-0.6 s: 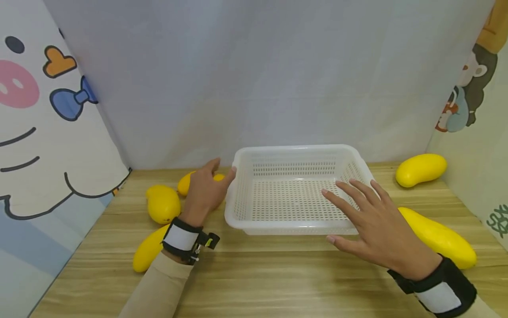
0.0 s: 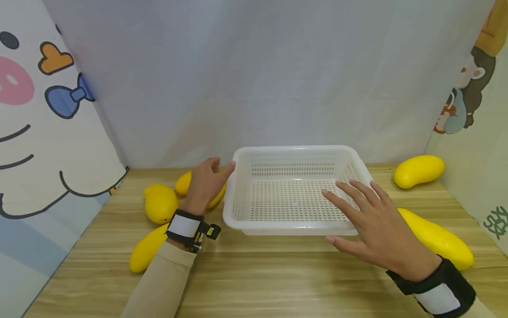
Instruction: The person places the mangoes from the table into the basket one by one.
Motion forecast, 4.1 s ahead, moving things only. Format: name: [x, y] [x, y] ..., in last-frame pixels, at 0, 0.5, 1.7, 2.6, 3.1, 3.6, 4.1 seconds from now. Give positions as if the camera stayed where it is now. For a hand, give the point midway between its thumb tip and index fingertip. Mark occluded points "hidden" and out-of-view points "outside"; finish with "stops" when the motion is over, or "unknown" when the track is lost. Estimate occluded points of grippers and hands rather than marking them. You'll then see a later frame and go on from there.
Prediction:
left hand: [225, 160] [230, 164] [238, 172] stops
right hand: [318, 211] [319, 211] [320, 210] [342, 197] [355, 190] [368, 187] [379, 187]

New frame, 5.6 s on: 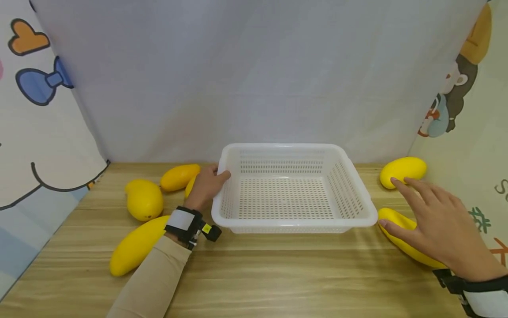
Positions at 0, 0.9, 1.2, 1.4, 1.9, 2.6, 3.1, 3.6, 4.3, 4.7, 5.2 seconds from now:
long yellow mango: [410, 240] [410, 240] [410, 240] [410, 240] [410, 240] [411, 237] [412, 236] [417, 231] [422, 226] [423, 220] [419, 214]
right hand: [377, 201] [374, 205] [376, 206] [374, 209] [370, 216] [370, 218] [372, 219] [380, 213] [384, 206] [385, 200] [380, 193]

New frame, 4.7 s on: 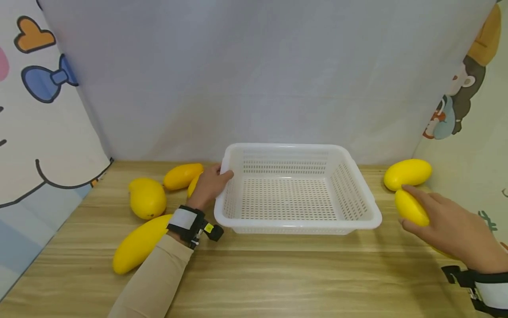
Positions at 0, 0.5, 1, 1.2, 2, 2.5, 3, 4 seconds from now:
long yellow mango: [429, 223] [424, 217] [411, 208] [406, 206] [383, 200] [378, 199] [363, 192] [348, 187]
right hand: [390, 202] [385, 195] [373, 189] [368, 188] [350, 182] [345, 182] [332, 177] [319, 174]

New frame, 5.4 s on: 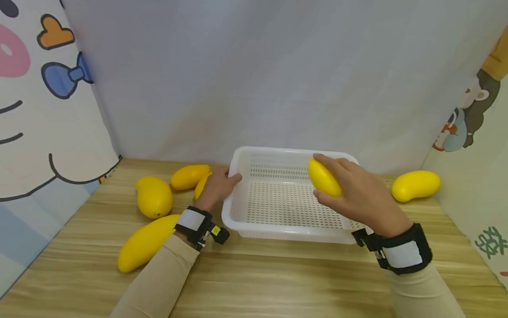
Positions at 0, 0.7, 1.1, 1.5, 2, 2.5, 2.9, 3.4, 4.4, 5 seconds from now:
long yellow mango: [338, 187] [317, 180] [299, 181] [291, 179] [282, 177] [276, 172] [273, 173] [271, 175] [268, 180] [267, 184]
right hand: [309, 173] [290, 169] [273, 172] [266, 172] [259, 172] [253, 168] [252, 169] [250, 172] [249, 179] [248, 183]

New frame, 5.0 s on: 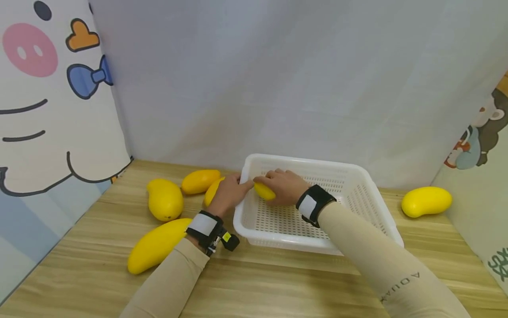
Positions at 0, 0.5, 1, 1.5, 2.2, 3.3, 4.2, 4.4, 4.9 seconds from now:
right hand: [257, 190] [258, 191] [257, 190] [258, 190] [256, 185] [262, 169] [281, 159] [284, 159] [293, 155]

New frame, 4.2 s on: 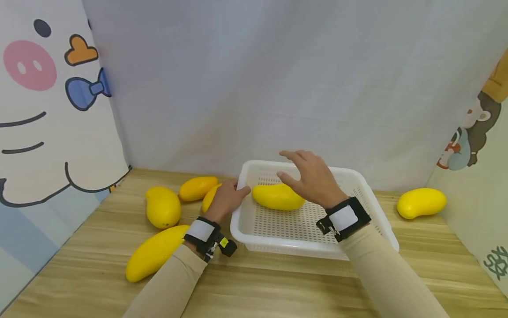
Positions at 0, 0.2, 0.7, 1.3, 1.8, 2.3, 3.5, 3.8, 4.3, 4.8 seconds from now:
right hand: [275, 164] [279, 163] [287, 159] [299, 158] [306, 159] [311, 159] [321, 156] [327, 157] [337, 158] [347, 159]

